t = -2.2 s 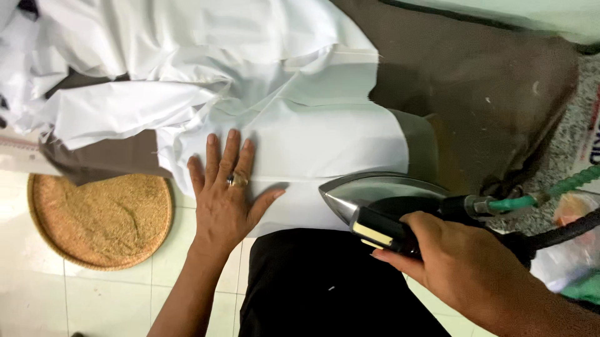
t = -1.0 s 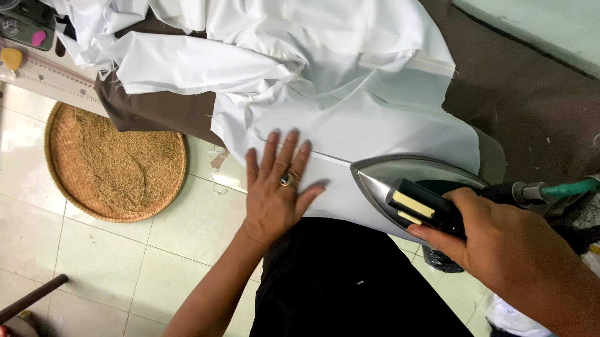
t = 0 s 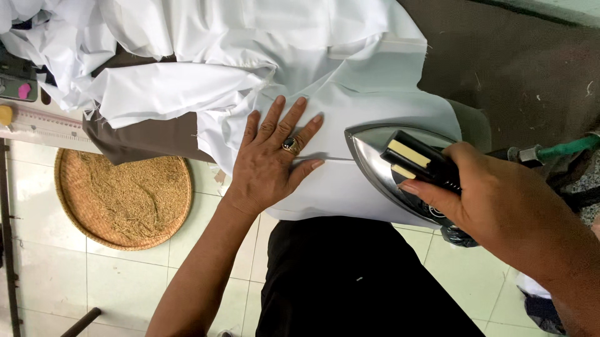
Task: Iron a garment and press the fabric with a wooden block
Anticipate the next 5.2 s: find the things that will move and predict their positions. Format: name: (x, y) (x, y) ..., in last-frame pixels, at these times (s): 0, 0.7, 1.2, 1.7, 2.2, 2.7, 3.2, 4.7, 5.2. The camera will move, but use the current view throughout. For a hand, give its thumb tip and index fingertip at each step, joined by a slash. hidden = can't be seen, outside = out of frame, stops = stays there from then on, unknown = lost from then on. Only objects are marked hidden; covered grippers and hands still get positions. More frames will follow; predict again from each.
steam iron with black handle: (422, 173) (430, 176) (461, 177) (479, 213) (479, 189) (519, 183) (569, 172) (506, 212) (485, 172)
wooden block: hidden hidden hidden hidden (462, 262) (351, 186) (404, 172) (372, 135) (308, 188)
left hand: (323, 160)/(321, 118) (315, 155)/(313, 118) (465, 277)/(486, 267) (516, 196)/(517, 187) (563, 322)/(584, 309) (380, 207)/(403, 180) (424, 197)/(458, 169) (403, 148)/(422, 102) (345, 200)/(353, 168)
right hand: (414, 200)/(452, 178) (423, 199)/(465, 173) (423, 196)/(471, 163) (448, 174)/(501, 164) (454, 160)/(499, 146) (463, 159)/(517, 156) (514, 163)/(541, 149) (432, 247)/(484, 232) (440, 194)/(475, 166)

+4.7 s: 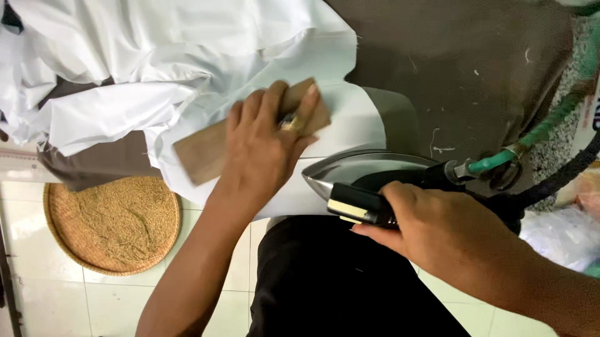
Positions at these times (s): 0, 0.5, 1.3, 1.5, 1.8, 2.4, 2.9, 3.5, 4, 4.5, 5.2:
steam iron with black handle: (389, 190) (366, 155) (426, 139) (435, 139) (480, 89) (474, 65) stops
wooden block: (253, 131) (211, 191) (293, 172) (312, 172) (341, 165) (362, 160) (302, 162) (104, 184) (98, 144) stops
white garment: (225, 98) (225, 98) (225, 98) (225, 98) (225, 98) (225, 98) (225, 98) (230, 107) (258, 96) (249, 97) (240, 100)
left hand: (317, 139)/(317, 93) (270, 199)/(270, 165) (342, 195)/(362, 169) (357, 191)/(380, 166) (372, 182)/(409, 154) (403, 174)/(432, 148) (349, 175)/(374, 152) (140, 171)/(122, 161) (133, 140)/(115, 109) (140, 130)/(174, 141) (209, 163)/(160, 145)
right hand: (357, 235)/(401, 213) (354, 181)/(388, 148) (422, 136)/(447, 111) (434, 128)/(454, 107) (473, 75)/(493, 76) (482, 75)/(501, 79) (496, 118)/(502, 130) (374, 114)/(381, 103) (447, 90)/(453, 89) (428, 131)/(419, 149) (374, 151)/(391, 100)

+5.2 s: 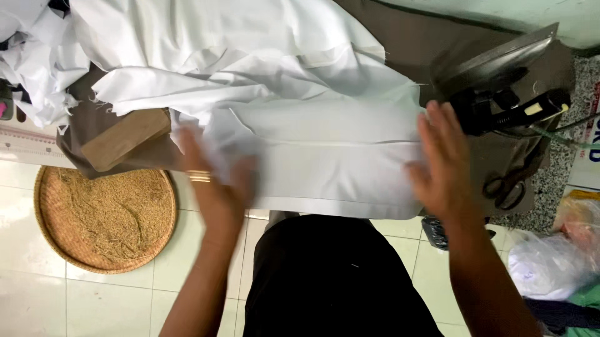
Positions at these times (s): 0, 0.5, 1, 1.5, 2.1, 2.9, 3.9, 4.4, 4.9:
steam iron with black handle: (499, 86) (499, 86) (514, 99) (420, 183) (372, 162) (333, 143) (338, 141) (356, 137) (395, 142)
wooden block: (127, 139) (127, 139) (127, 139) (127, 139) (127, 139) (127, 139) (102, 169) (238, 141) (263, 138)
left hand: (245, 161)/(201, 138) (254, 194)/(204, 143) (353, 213)/(353, 197) (294, 168)/(264, 149) (293, 171)/(242, 132) (283, 173)/(248, 96) (112, 186)/(100, 166) (243, 176)/(233, 120) (294, 165)/(304, 128)
right hand: (406, 163)/(426, 117) (467, 180)/(487, 158) (524, 102)/(539, 122) (422, 224)/(447, 196) (378, 198)/(403, 169) (335, 169)/(364, 141) (334, 164)/(370, 139) (334, 144)/(379, 128) (379, 142)/(420, 128)

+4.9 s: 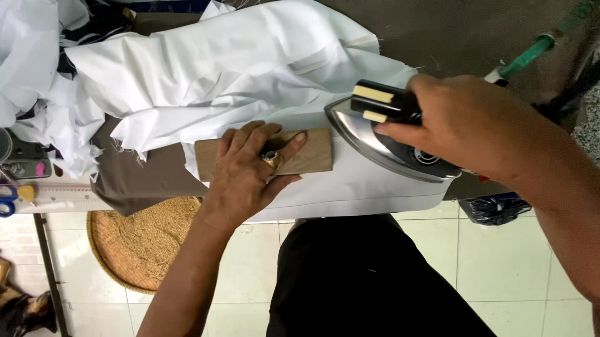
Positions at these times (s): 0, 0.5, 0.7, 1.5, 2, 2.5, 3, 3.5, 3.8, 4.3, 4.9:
steam iron with black handle: (401, 131) (446, 130) (461, 127) (525, 108) (523, 39) (530, 34) (522, 42) stops
wooden block: (264, 154) (294, 144) (311, 141) (384, 127) (429, 114) (386, 123) (221, 135) (158, 178) (158, 175) (154, 181) (154, 181)
white garment: (262, 103) (262, 103) (262, 103) (262, 103) (262, 103) (262, 103) (262, 103) (277, 114) (288, 110) (305, 112) (307, 117)
left hand: (301, 174)/(303, 136) (333, 162)/(334, 123) (347, 157)/(351, 119) (413, 148)/(430, 102) (456, 130)/(472, 90) (416, 145)/(431, 99) (233, 153)/(217, 155) (185, 169)/(158, 152) (185, 161)/(163, 147) (295, 191)/(259, 155) (297, 198)/(292, 189)
right hand: (383, 135)/(425, 111) (433, 128)/(481, 113) (446, 124)/(488, 108) (510, 95)/(542, 100) (524, 49)/(546, 51) (526, 54)/(545, 56) (495, 115)/(493, 117) (482, 131)/(483, 144) (488, 118)/(500, 139) (521, 101)/(525, 113) (471, 125)/(482, 102)

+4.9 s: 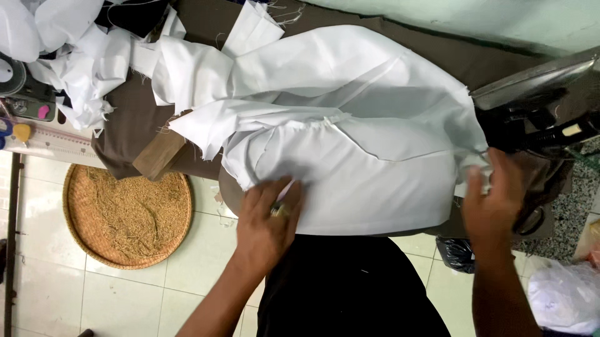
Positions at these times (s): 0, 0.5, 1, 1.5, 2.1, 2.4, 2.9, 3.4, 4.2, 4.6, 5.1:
steam iron with black handle: (534, 108) (534, 108) (534, 108) (536, 96) (447, 187) (434, 183) (428, 179) (424, 173) (419, 160) (425, 157) (435, 155)
left hand: (304, 197)/(301, 188) (351, 176)/(343, 128) (371, 195)/(366, 148) (380, 204)/(374, 155) (375, 206)/(357, 149) (364, 195)/(341, 141) (365, 188)/(361, 122) (360, 196)/(357, 113) (360, 194)/(354, 110) stops
right hand: (475, 169)/(489, 151) (409, 196)/(441, 148) (409, 201)/(441, 150) (532, 108)/(547, 111) (442, 230)/(470, 187) (436, 214)/(462, 169) (430, 207)/(457, 169) (426, 204)/(457, 164) (406, 184)/(447, 151) (408, 169)/(446, 141) (417, 153)/(456, 134)

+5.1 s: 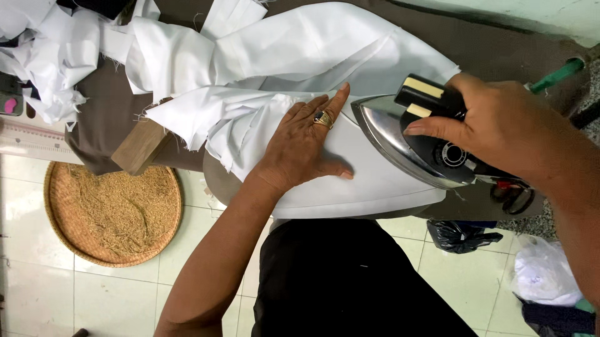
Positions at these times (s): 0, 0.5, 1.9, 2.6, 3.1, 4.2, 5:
steam iron with black handle: (431, 136) (444, 132) (508, 118) (411, 141) (411, 142) (467, 132) (542, 78)
wooden block: (141, 144) (141, 144) (141, 144) (141, 144) (156, 139) (332, 136) (419, 126)
left hand: (351, 182)/(344, 89) (353, 180)/(346, 89) (348, 177)/(349, 108) (327, 155)/(317, 110) (172, 148)/(139, 124) (342, 162)/(364, 135) (428, 137)/(450, 109)
right hand: (412, 134)/(453, 113) (432, 122)/(460, 91) (508, 127)/(534, 93) (396, 160)/(438, 130) (393, 154)/(435, 128) (445, 118)/(484, 107) (547, 74)/(562, 61)

